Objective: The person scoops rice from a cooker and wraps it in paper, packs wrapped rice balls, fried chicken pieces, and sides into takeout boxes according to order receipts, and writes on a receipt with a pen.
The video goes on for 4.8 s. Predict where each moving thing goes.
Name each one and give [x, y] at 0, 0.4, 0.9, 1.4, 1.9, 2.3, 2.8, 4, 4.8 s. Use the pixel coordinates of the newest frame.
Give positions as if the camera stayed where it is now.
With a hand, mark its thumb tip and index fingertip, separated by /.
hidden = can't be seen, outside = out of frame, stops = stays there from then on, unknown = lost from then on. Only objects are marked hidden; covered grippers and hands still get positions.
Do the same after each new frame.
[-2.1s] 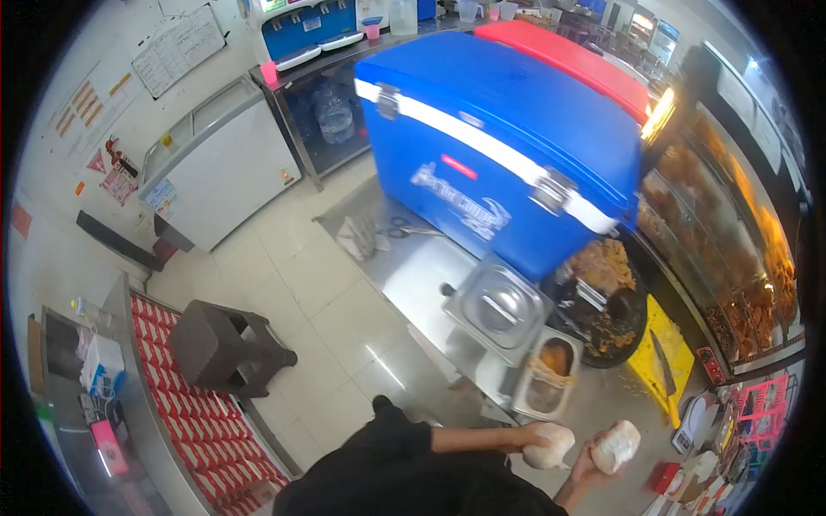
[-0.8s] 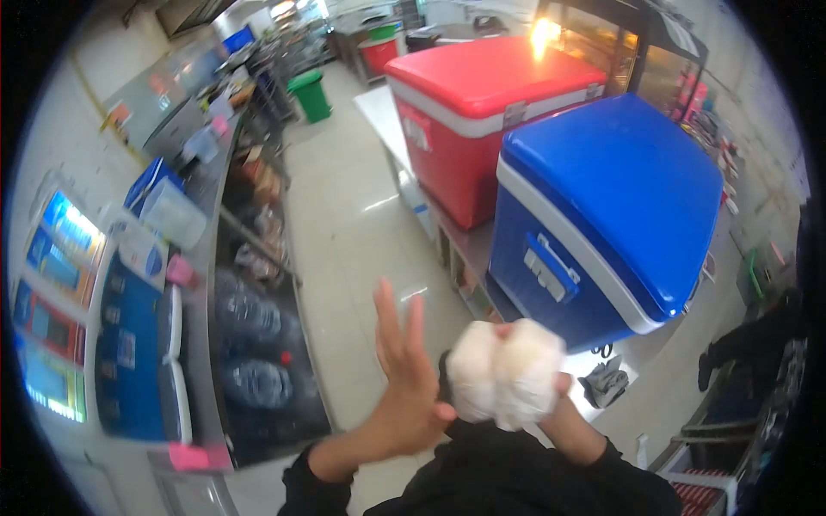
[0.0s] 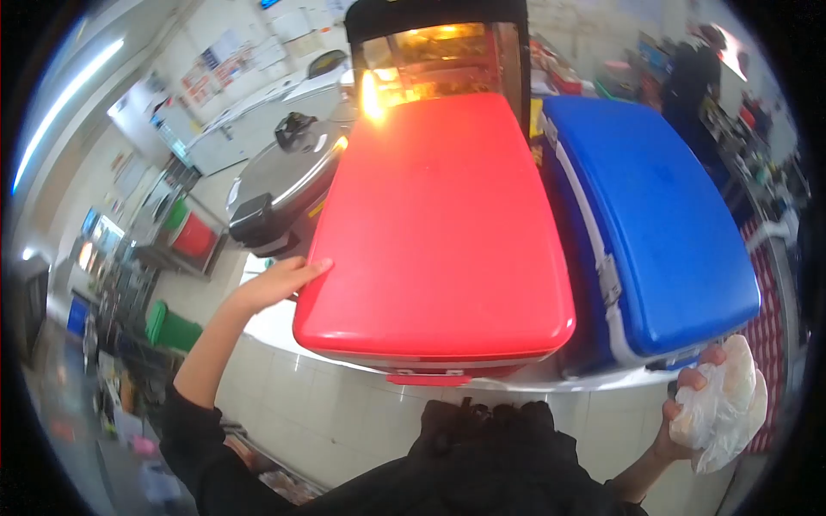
paper-wrapped rice ball: [738, 393] outside [381, 230] hidden hidden hidden hidden hidden hidden
paper-wrapped rice ball: [707, 415] [530, 515] [383, 256] hidden hidden hidden hidden hidden hidden
red cooler lid: [435, 226] [466, 185] [595, 157] [535, 78] [436, 183] [435, 194] stops
left hand: [327, 262]/[321, 277] [226, 147]/[279, 122] outside [351, 9]/outside [280, 153]/[273, 113] [393, 412]/[352, 361] [742, 403]/[751, 378] [651, 20]/[644, 16] [546, 14]/outside
right hand: [743, 383]/[734, 353] [566, 469]/[569, 448] [362, 233]/[392, 228] [390, 319]/[393, 329] [266, 466]/[251, 434] outside [728, 417]/[729, 408] [676, 131]/[673, 130] [650, 120]/[645, 119]

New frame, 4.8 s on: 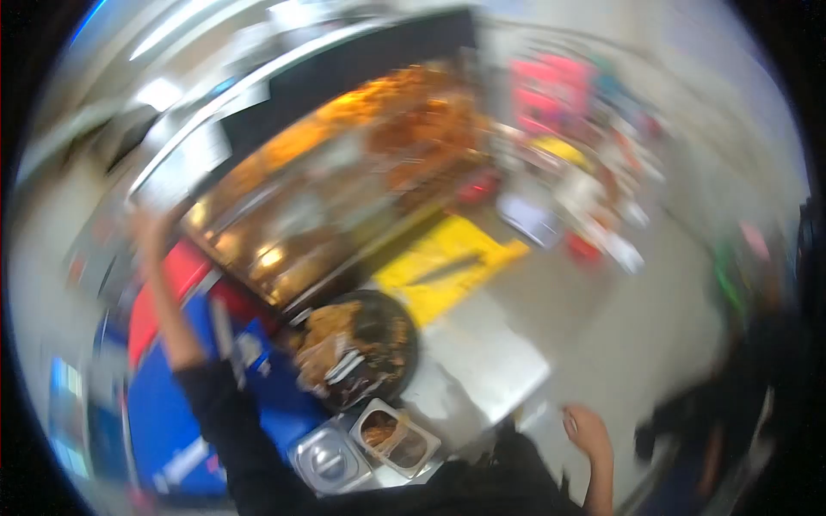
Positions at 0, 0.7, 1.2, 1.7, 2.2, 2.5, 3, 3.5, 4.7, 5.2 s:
red and white takeout box: hidden hidden hidden outside outside outside [549, 392] [577, 352] [523, 275] [519, 275]
red and white takeout box: hidden hidden hidden hidden outside outside [539, 399] [510, 361] [459, 374] [439, 370]
left hand: [192, 207]/[146, 182] [616, 481]/[615, 481] outside outside outside outside [532, 423]/[504, 405] [495, 433]/[469, 401] [477, 384]/[445, 378] [432, 386]/[421, 371]
right hand: [567, 419]/[564, 410] outside outside outside outside outside [571, 418]/[564, 410] [606, 331]/[580, 307] [494, 326]/[473, 289] [470, 385]/[432, 369]

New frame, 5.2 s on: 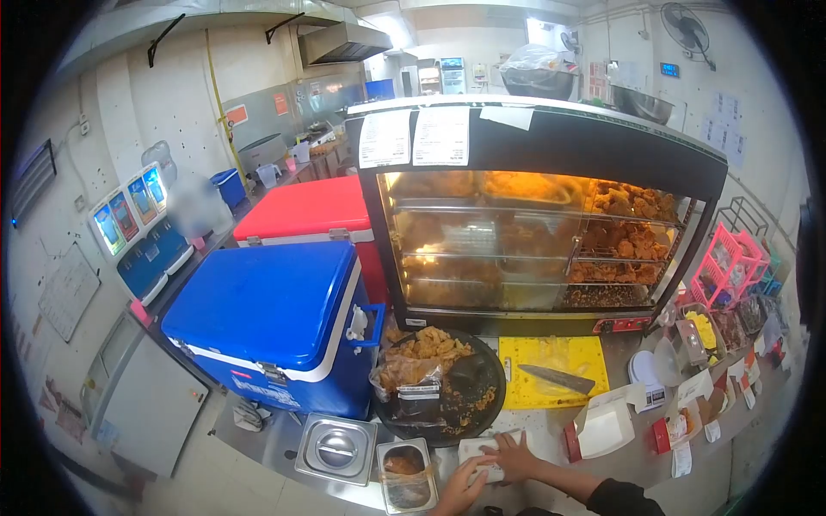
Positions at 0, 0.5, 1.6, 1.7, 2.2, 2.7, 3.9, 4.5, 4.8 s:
red and white takeout box: [490, 457] [490, 429] [540, 433] [534, 435] stops
red and white takeout box: hidden hidden hidden hidden hidden hidden outside [536, 487] outside
left hand: [484, 475]/[486, 456] [478, 436]/[484, 419] [547, 506]/[543, 492] outside unknown
right hand: [499, 482]/[484, 449] [538, 440]/[508, 456] [547, 420]/[532, 394] [525, 423]/[509, 400] outside unknown

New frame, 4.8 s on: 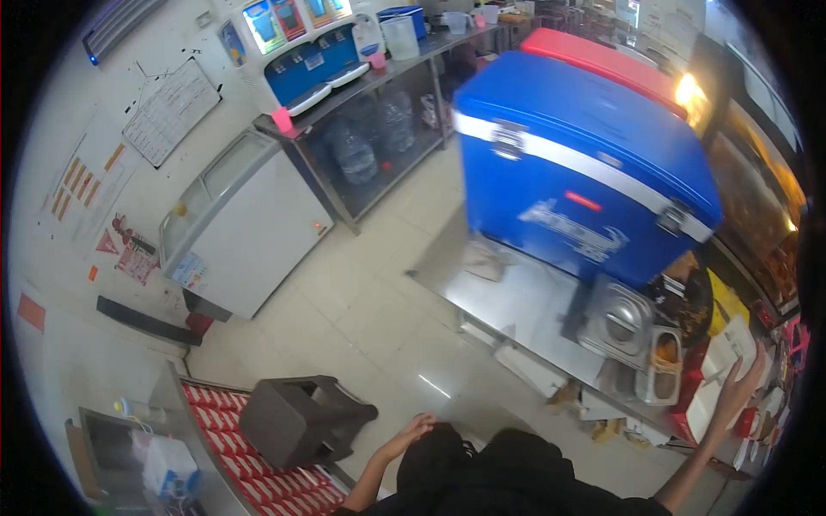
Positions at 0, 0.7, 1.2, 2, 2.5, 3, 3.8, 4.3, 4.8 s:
small pink bowl: hidden hidden hidden [763, 206] [763, 206] [763, 206] [765, 209] [768, 209] [766, 172]
white rice cooker lid: hidden hidden hidden [764, 184] [764, 184] [764, 184] [761, 192] [757, 151] [758, 152]
left hand: [427, 425]/[431, 414] [326, 222]/[328, 227] [421, 128]/[424, 132] [519, 79]/[518, 83] [637, 79]/[640, 81] [661, 114]/[661, 118] [765, 198]/[771, 203] [769, 196]/[775, 207] [776, 171]/[768, 171]
right hand: [734, 361]/[754, 340] [372, 140]/[368, 132] [444, 80]/[444, 76] [576, 54]/[576, 54] [616, 71]/[616, 72] [719, 109]/[720, 110] [776, 195]/[775, 198] [762, 132]/[763, 139] [770, 160]/[771, 168]

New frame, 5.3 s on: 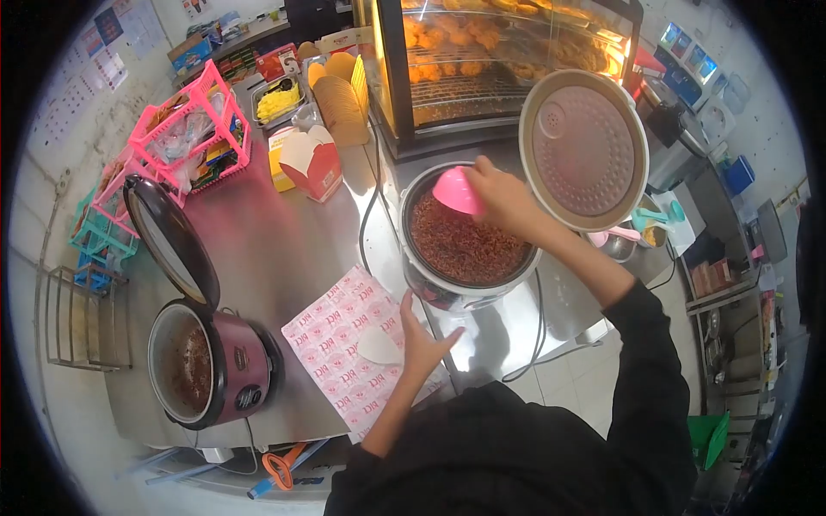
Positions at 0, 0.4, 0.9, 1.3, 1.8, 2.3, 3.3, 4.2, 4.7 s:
small pink bowl: [458, 191] [473, 236] [468, 240] [457, 252] [483, 232] [505, 204] [482, 190] [458, 205] [455, 193]
white rice paddle: [382, 346] [382, 346] [382, 346] [382, 346] hidden hidden [530, 193] [491, 204] [483, 196]
left hand: [459, 327]/[411, 291] [474, 305]/[405, 263] [472, 303]/[404, 259] [470, 302]/[400, 258] [418, 297]/[386, 263] [482, 191]/[511, 179] [460, 166]/[491, 161] [456, 170]/[483, 187] [444, 160]/[473, 164]
right hand: [476, 214]/[469, 181] [490, 239]/[476, 221] [478, 257]/[480, 231] [463, 265]/[465, 243] [499, 223]/[499, 230] [536, 213]/[517, 220] [559, 230]/[550, 238] [521, 219]/[524, 240] [516, 216]/[517, 233]

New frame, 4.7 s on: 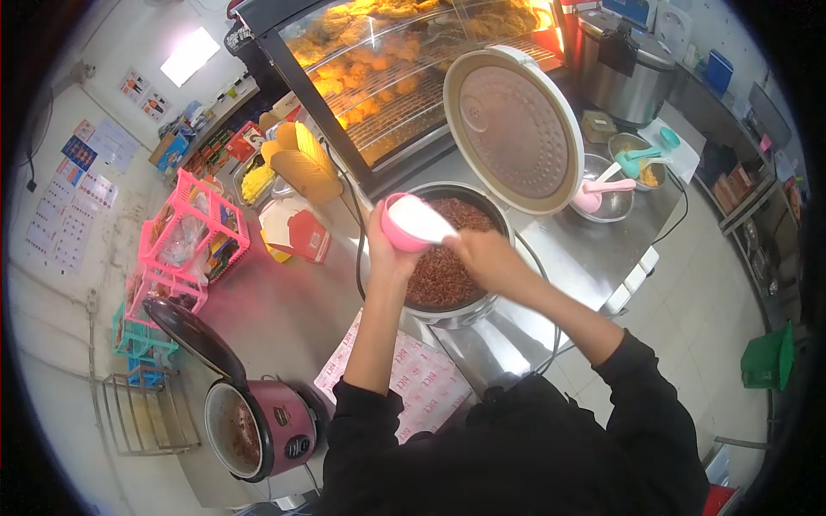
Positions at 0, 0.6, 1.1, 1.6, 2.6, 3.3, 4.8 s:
small pink bowl: [408, 224] [412, 227] [404, 224] [391, 222] [325, 315] [421, 241] [404, 246]
white rice paddle: [426, 222] [432, 222] [421, 223] [404, 218] [424, 268] [437, 215] [420, 238]
left hand: [376, 205]/[407, 195] [384, 206]/[413, 193] [368, 210]/[407, 201] [358, 226]/[378, 199] [318, 347]/[315, 308] [453, 256]/[395, 224] [448, 247]/[380, 229]
right hand: [454, 234]/[469, 246] [454, 240]/[471, 254] [447, 234]/[466, 246] [440, 224]/[461, 232] [428, 269]/[438, 253] [465, 226]/[471, 217] [445, 245]/[465, 251]

